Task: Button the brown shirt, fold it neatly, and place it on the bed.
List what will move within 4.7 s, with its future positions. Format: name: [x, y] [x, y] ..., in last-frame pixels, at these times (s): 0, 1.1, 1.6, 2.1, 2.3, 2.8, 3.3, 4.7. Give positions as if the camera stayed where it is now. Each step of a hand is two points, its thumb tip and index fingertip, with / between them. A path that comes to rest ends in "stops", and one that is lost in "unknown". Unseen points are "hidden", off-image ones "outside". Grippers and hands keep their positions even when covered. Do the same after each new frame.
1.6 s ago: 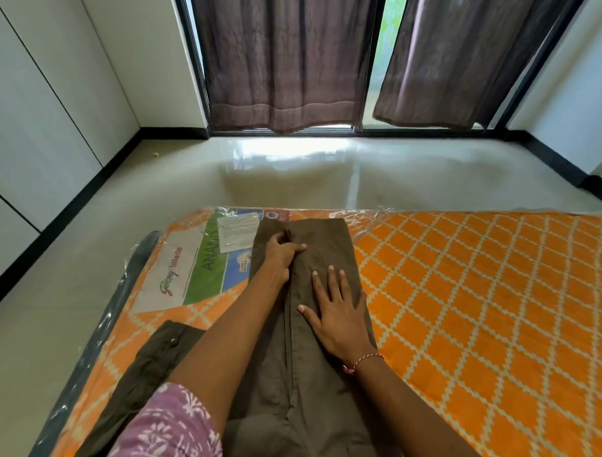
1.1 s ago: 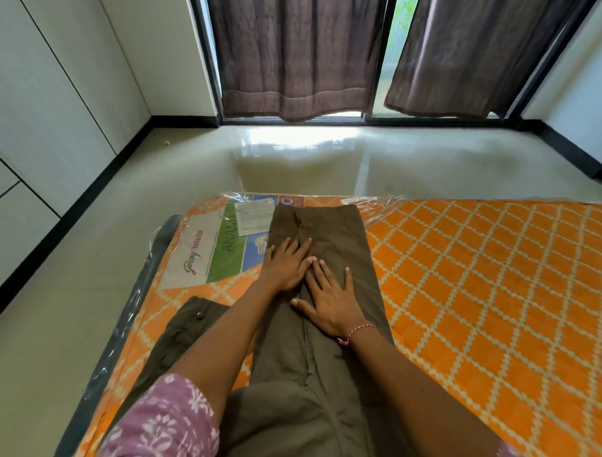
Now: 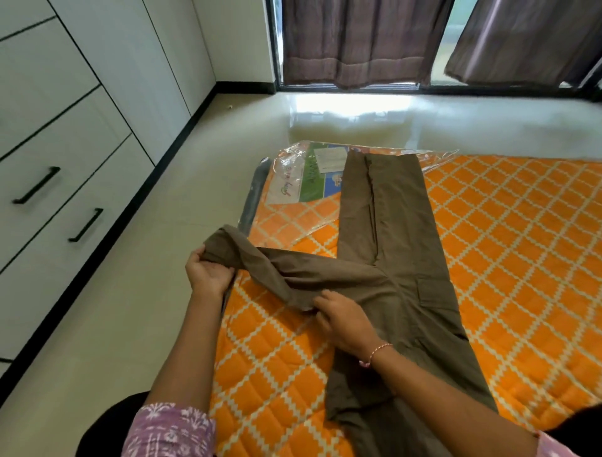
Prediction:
brown shirt: [386, 297] [380, 239] [382, 263] [384, 273] [384, 280] [393, 304] [398, 320] [384, 256]
left hand: [206, 244]/[216, 233] [365, 138]/[365, 134] [377, 198]/[374, 203] [365, 230]/[357, 238] [351, 253]/[345, 253] [359, 266]/[348, 260] [356, 271]/[330, 257] [363, 214]/[357, 211]
right hand: [317, 307]/[314, 311] [390, 150]/[386, 134] [413, 202]/[415, 194] [410, 238]/[408, 244] [391, 284]/[406, 264] [394, 347]/[421, 300] [436, 383]/[427, 363] [402, 178]/[403, 179]

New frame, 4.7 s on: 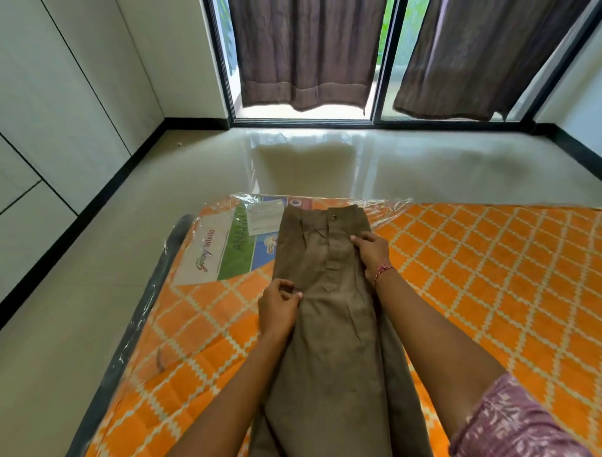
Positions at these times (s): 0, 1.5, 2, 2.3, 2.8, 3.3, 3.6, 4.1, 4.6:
brown shirt: [329, 349] outside outside outside outside outside [346, 396] [346, 404] [355, 413]
left hand: [300, 293]/[293, 288] [270, 393]/[290, 351] [347, 396]/[344, 347] [325, 442]/[332, 390] outside outside [283, 349]/[293, 376] [268, 388]/[262, 393] [302, 342]/[306, 340]
right hand: [347, 241]/[350, 240] [401, 398]/[383, 362] [353, 388]/[351, 336] [367, 437]/[361, 386] outside outside [396, 352]/[393, 357] [427, 387]/[434, 381] [305, 431]/[315, 369]

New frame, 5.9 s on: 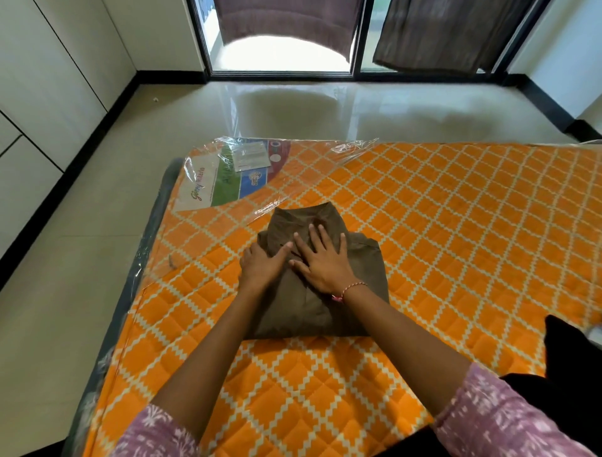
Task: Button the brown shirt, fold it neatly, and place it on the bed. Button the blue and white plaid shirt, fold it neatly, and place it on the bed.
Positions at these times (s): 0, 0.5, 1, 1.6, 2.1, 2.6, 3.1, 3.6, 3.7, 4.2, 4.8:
brown shirt: [316, 281] [317, 282] [473, 228] [565, 220] outside stops
blue and white plaid shirt: hidden hidden outside outside outside outside outside [526, 294] [501, 296] [315, 236] [321, 232]
left hand: [285, 243]/[251, 241] [279, 292]/[266, 272] [424, 242]/[417, 210] [503, 230]/[487, 217] outside outside outside [550, 207]/[560, 173] [532, 180]/[540, 144] [259, 41]/[296, 72] [200, 116]/[184, 91]
right hand: [291, 254]/[294, 225] [357, 282]/[359, 291] [505, 236]/[500, 226] [599, 239]/outside outside outside outside outside/[594, 165] [579, 118]/[526, 121] [373, 149]/[361, 119] [395, 63]/[395, 94]

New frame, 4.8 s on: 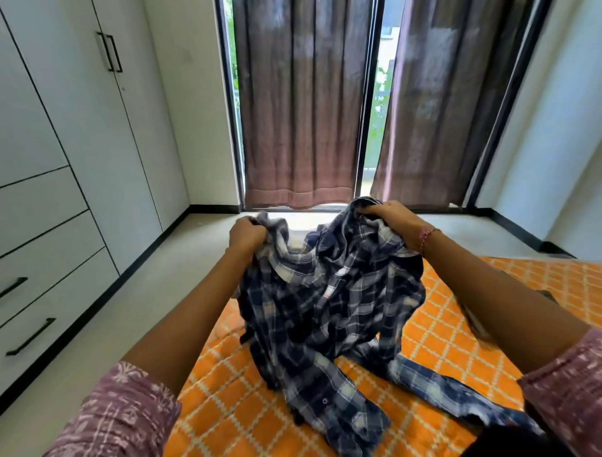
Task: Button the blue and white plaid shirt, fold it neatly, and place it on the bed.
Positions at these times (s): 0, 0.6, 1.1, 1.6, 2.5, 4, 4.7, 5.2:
blue and white plaid shirt: [329, 306] [332, 296] [332, 296] [315, 311] [315, 334] [321, 323] [329, 325] [325, 310]
left hand: [270, 230]/[262, 220] [291, 195]/[300, 197] [277, 191]/[287, 191] [327, 276]/[317, 253] [292, 221]/[277, 208] [299, 209]/[297, 222] [291, 250]/[294, 257] [289, 221]/[286, 220]
right hand: [356, 211]/[358, 222] [374, 220]/[373, 220] [381, 202]/[382, 211] [331, 193]/[322, 186] [310, 263]/[307, 269] [326, 239]/[341, 248] [345, 225]/[352, 212] [335, 203]/[331, 207]

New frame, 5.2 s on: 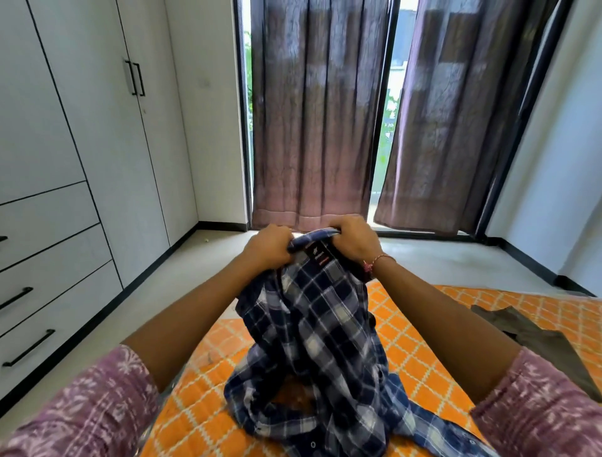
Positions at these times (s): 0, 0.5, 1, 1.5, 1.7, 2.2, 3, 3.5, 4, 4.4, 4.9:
blue and white plaid shirt: [322, 339] [323, 289] [321, 289] [315, 325] [315, 332] [319, 346] [313, 358] [310, 433] [315, 441] stops
left hand: [287, 247]/[284, 245] [252, 161]/[251, 164] [292, 189]/[279, 184] [280, 250]/[280, 250] [279, 257]/[280, 249] [266, 282]/[267, 286] [285, 362]/[289, 332] [271, 455]/[283, 412] [291, 389]/[293, 395] [292, 374]/[287, 379] [286, 375]/[286, 381]
right hand: [333, 231]/[329, 235] [376, 161]/[379, 163] [363, 187]/[367, 184] [363, 276]/[356, 271] [355, 281]/[348, 273] [374, 289]/[383, 291] [334, 360]/[337, 332] [347, 453]/[332, 429] [339, 369]/[336, 372] [333, 364]/[341, 368] [331, 363]/[335, 364]

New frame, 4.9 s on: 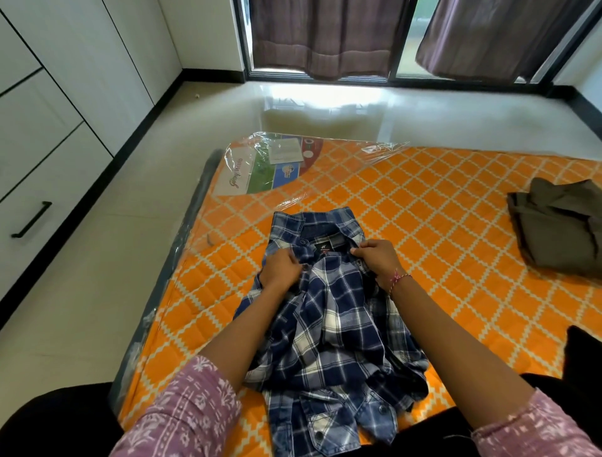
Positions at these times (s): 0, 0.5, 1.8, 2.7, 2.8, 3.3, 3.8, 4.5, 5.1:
blue and white plaid shirt: [331, 325] [332, 325] [329, 324] [332, 349] [333, 350] [335, 352] [333, 359] [332, 342] [324, 329]
left hand: [298, 262]/[297, 268] [303, 264]/[305, 273] [308, 250]/[310, 255] [332, 248]/[334, 256] [334, 250]/[336, 256] [329, 256]/[336, 259] [346, 253]/[347, 255] [314, 263]/[315, 265] [315, 298]/[302, 298]
right hand: [351, 251]/[357, 254] [352, 253]/[348, 250] [355, 251]/[356, 254] [351, 252]/[357, 266] [351, 254]/[350, 267] [352, 266]/[348, 272] [352, 252]/[355, 257] [355, 236]/[351, 244] [355, 284]/[371, 280]

